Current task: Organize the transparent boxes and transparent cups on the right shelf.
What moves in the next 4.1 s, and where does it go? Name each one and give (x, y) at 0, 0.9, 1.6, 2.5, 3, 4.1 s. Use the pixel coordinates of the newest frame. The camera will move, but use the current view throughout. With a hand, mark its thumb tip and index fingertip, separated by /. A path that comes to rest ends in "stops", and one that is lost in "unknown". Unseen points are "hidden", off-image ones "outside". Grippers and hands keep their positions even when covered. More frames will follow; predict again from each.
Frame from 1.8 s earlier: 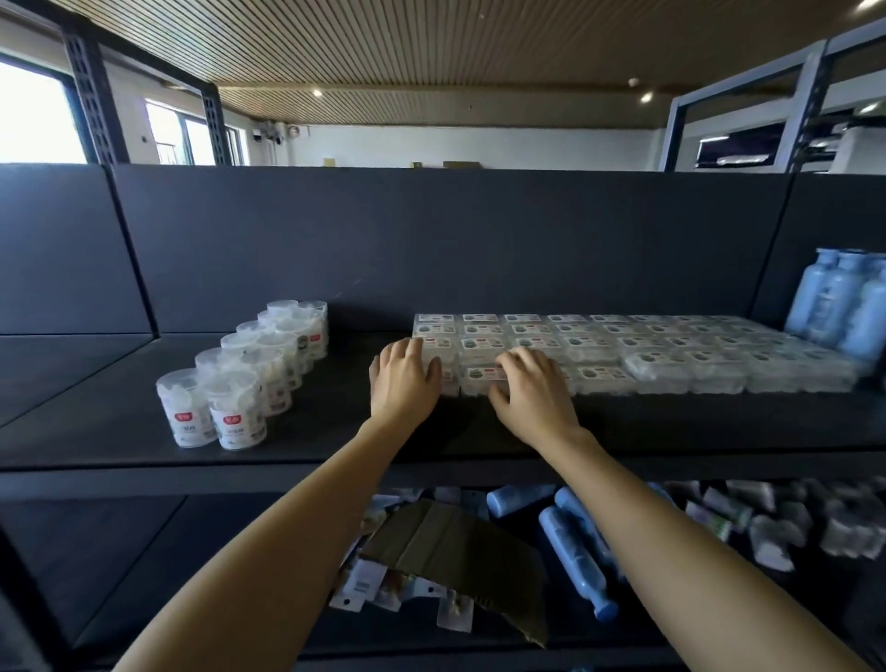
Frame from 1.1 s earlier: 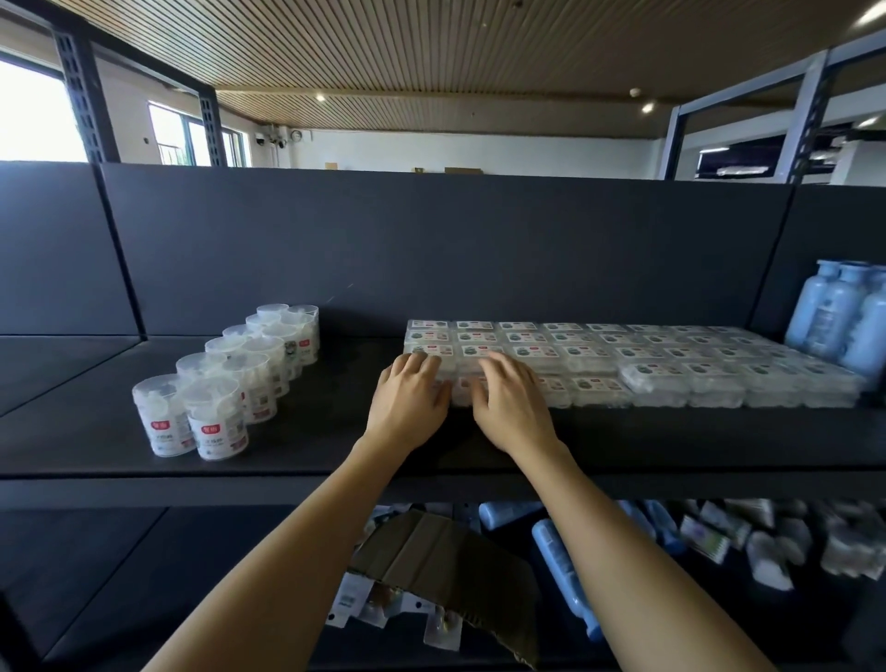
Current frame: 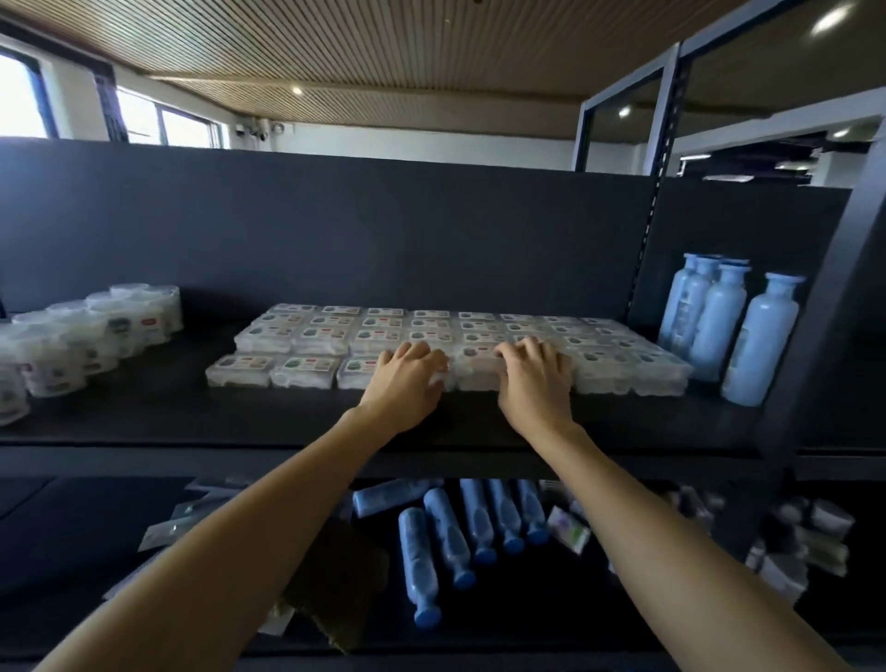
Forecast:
left hand: (438, 378)/(444, 358) (498, 379)/(490, 352) (527, 389)/(540, 365) (527, 393)/(544, 356) (515, 381)/(530, 359) (514, 380)/(504, 334)
right hand: (505, 372)/(499, 353) (593, 372)/(596, 357) (640, 373)/(637, 358) (605, 373)/(626, 350) (559, 371)/(559, 358) (540, 373)/(548, 334)

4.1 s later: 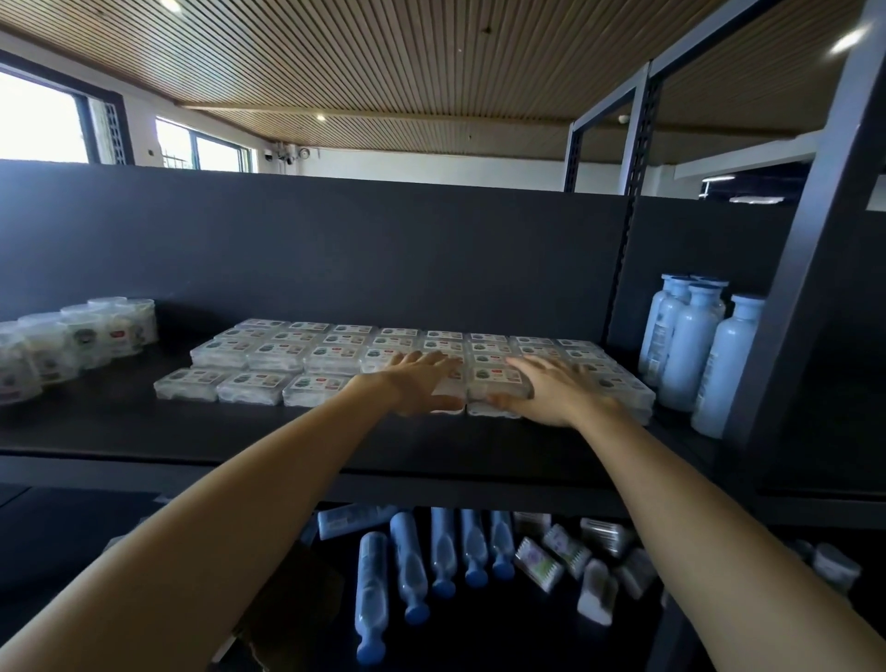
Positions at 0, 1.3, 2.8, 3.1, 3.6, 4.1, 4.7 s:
left hand: (463, 402)/(460, 354) (425, 385)/(420, 332) (353, 386)/(366, 350) (380, 397)/(396, 367) (411, 393)/(428, 370) (425, 392)/(438, 368) (472, 392)/(486, 373)
right hand: (486, 396)/(508, 355) (450, 391)/(468, 341) (408, 394)/(424, 366) (429, 389)/(432, 369) (500, 401)/(494, 376) (505, 403)/(492, 374) (590, 409)/(591, 382)

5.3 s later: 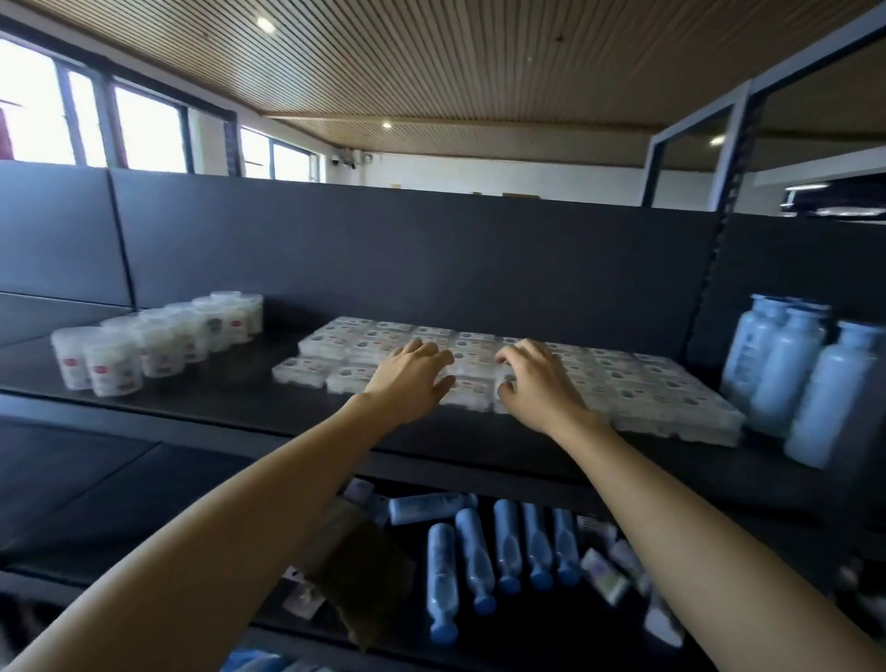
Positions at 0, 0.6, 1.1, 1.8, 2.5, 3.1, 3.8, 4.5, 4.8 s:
left hand: (451, 376)/(451, 357) (313, 385)/(326, 368) (325, 390)/(340, 369) (226, 351)/(240, 331) (80, 321)/(119, 318) (125, 299)/(162, 296) (172, 286)/(205, 296) (191, 290)/(226, 294) (191, 288)/(227, 293)
right hand: (505, 383)/(498, 359) (364, 391)/(364, 372) (370, 389)/(374, 373) (267, 361)/(268, 342) (134, 332)/(152, 335) (190, 307)/(199, 301) (225, 303)/(225, 303) (247, 299)/(242, 298) (251, 298)/(243, 297)

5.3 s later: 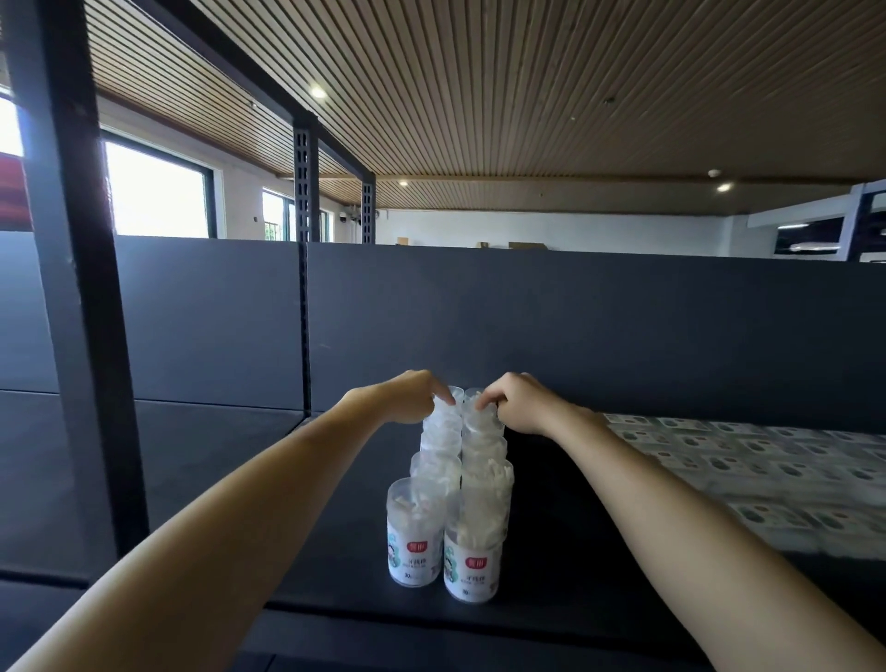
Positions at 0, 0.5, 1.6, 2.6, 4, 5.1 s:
transparent cup with red label: (415, 533) (415, 533) (415, 533) (414, 531) (423, 522) (428, 518)
transparent cup with red label: (472, 547) (472, 547) (472, 547) (472, 543) (485, 533) (495, 524)
left hand: (412, 394)/(453, 400) (430, 394)/(452, 392) (400, 418)/(444, 438) (423, 495)/(439, 487) (418, 473)/(434, 454) (422, 450)/(442, 449)
right hand: (512, 403)/(478, 404) (502, 403)/(481, 402) (499, 445)/(483, 447) (461, 540)/(474, 515) (493, 488)/(497, 488) (502, 463)/(481, 461)

